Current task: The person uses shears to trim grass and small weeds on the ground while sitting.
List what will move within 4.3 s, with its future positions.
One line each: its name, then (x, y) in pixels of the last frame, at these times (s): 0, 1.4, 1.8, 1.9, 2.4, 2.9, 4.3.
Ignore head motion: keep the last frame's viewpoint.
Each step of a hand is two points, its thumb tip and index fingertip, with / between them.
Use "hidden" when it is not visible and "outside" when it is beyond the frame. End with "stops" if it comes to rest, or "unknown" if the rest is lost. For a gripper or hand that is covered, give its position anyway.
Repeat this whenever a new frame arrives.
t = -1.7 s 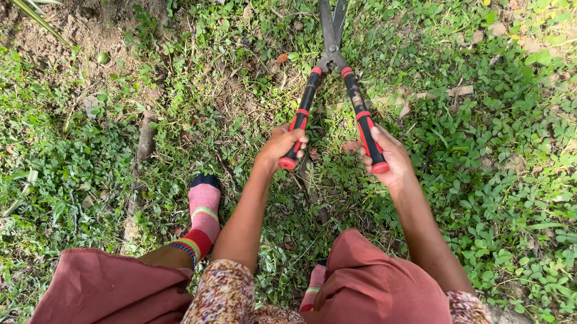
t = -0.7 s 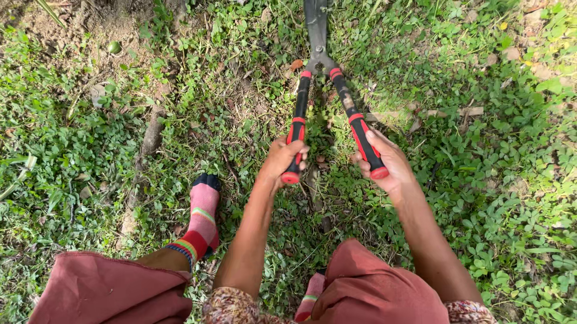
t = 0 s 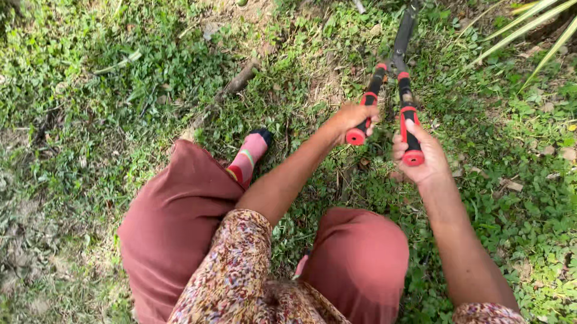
red and black hedge shears: (392, 76) (228, 88) (213, 82) (208, 82) (216, 67) (220, 48) (241, 18)
left hand: (377, 114)/(375, 119) (216, 138)/(216, 142) (201, 131)/(200, 131) (192, 136)/(191, 137) (211, 115)/(211, 117) (193, 91)/(193, 94) (214, 58)/(219, 67)
right hand: (412, 124)/(407, 127) (265, 124)/(269, 125) (238, 130)/(245, 128) (226, 137)/(235, 133) (215, 108)/(225, 112) (262, 77)/(262, 86) (272, 28)/(273, 36)

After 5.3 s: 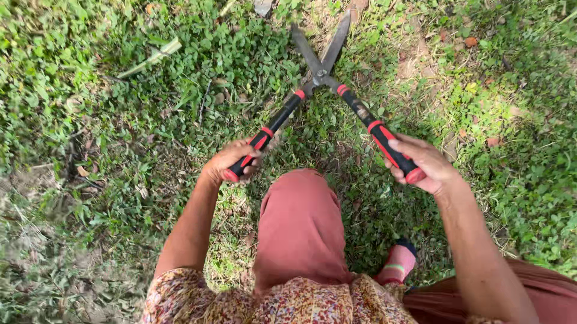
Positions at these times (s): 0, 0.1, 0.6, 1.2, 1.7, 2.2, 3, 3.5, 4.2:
red and black hedge shears: (321, 93) (326, 94) (329, 92) (275, 154) (244, 147) (243, 144) (264, 125) (273, 130) (280, 110)
left hand: (259, 155)/(265, 150) (268, 146)/(272, 148) (319, 142)/(317, 144) (255, 227)/(253, 220) (220, 209)/(220, 203) (245, 202)/(238, 198) (251, 187)/(248, 180) (268, 188)/(265, 184) (271, 157)/(269, 155)
right hand: (395, 146)/(385, 143) (393, 128)/(383, 132) (352, 138)/(349, 137) (346, 197)/(340, 188) (294, 194)/(297, 192) (277, 186)/(280, 187) (303, 176)/(303, 177) (298, 182)/(297, 183) (305, 154)/(305, 161)

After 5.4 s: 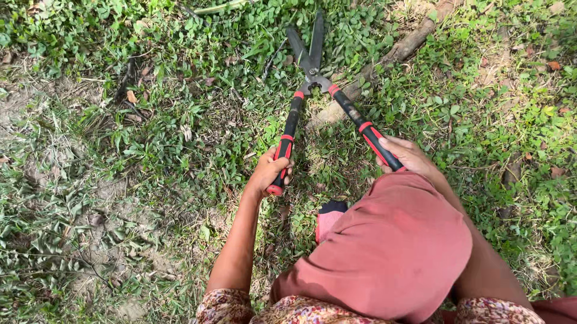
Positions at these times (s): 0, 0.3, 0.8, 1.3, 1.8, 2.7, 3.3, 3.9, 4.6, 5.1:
red and black hedge shears: (316, 95) (314, 76) (318, 58) (325, 41) (326, 22) (337, 11) (339, 2) outside outside outside
left hand: (291, 160)/(288, 156) (297, 138)/(293, 134) (310, 122)/(306, 117) (300, 106)/(298, 102) (300, 85)/(299, 83) (303, 83)/(300, 81) (308, 71)/(307, 68) (303, 40)/(301, 38) (319, 25)/(315, 24) (305, 64)/(303, 59)
right hand: (383, 139)/(376, 146) (361, 125)/(354, 130) (363, 106)/(355, 113) (378, 84)/(370, 91) (380, 61)/(371, 68) (399, 63)/(391, 72) (393, 54)/(383, 62) (382, 22)/(373, 32) outside/(387, 6) (375, 25)/(367, 35)

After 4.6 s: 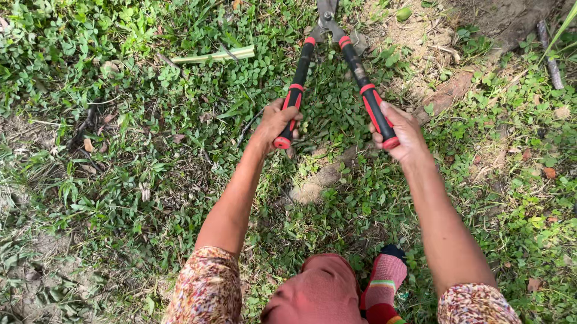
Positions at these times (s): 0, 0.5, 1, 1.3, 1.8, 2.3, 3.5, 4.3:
red and black hedge shears: (328, 44) (296, 76) (292, 52) (294, 42) (280, 84) (123, 209) (252, 167) (248, 174)
left hand: (299, 111)/(297, 105) (279, 148)/(280, 139) (287, 118)/(284, 115) (267, 107)/(264, 103) (264, 155)/(263, 142) (191, 270)/(179, 255) (236, 233)/(234, 223) (239, 240)/(236, 229)
right hand: (385, 101)/(375, 107) (358, 130)/(350, 132) (335, 112)/(329, 120) (353, 94)/(346, 101) (320, 143)/(319, 140) (195, 237)/(194, 214) (314, 221)/(311, 213) (313, 225)/(306, 224)

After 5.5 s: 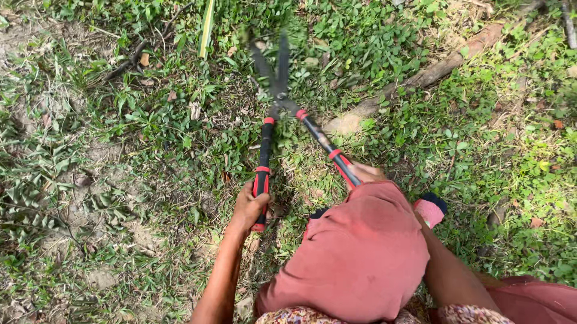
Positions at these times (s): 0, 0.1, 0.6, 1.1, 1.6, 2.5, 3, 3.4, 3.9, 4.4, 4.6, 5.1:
red and black hedge shears: (286, 118) (263, 112) (362, 101) (290, 107) (328, 140) (394, 114) (352, 137) (338, 128) (333, 128) (329, 108) (323, 105) (330, 83)
left hand: (270, 196)/(265, 183) (268, 196)/(258, 188) (328, 174)/(317, 160) (274, 193)/(269, 176) (276, 222)/(275, 209) (363, 198)/(350, 188) (319, 205)/(317, 196) (305, 190)/(302, 185) (330, 181)/(323, 177) (318, 174)/(312, 169) (314, 166)/(308, 161) (327, 144)/(318, 135)
right hand: (349, 166)/(342, 166) (335, 155)/(328, 156) (411, 179)/(400, 181) (363, 155)/(355, 156) (432, 178)/(419, 183) (453, 176)/(438, 182) (420, 170)/(407, 167) (403, 166)/(398, 176) (377, 166)/(371, 176) (382, 154)/(374, 160) (371, 146)/(363, 153) (375, 135)/(364, 140)

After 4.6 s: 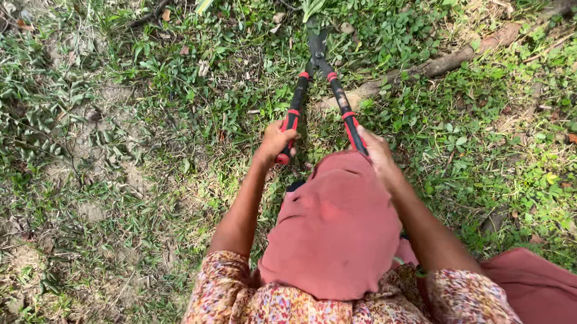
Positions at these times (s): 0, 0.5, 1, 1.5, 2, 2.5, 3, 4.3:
red and black hedge shears: (318, 79) (328, 57) (356, 77) (335, 74) (336, 63) (292, 50) (290, 49) (308, 16)
left hand: (301, 137)/(297, 132) (316, 115)/(310, 107) (306, 141)/(309, 126) (312, 130)/(311, 121) (321, 121)/(317, 114) (279, 118)/(276, 108) (271, 115)/(270, 101) (289, 84)/(286, 70)
right hand: (360, 128)/(353, 135) (365, 114)/(355, 121) (400, 155)/(389, 160) (374, 129)/(366, 137) (361, 122)/(351, 131) (345, 101)/(338, 105) (352, 99)/(345, 102) (349, 79)/(342, 81)

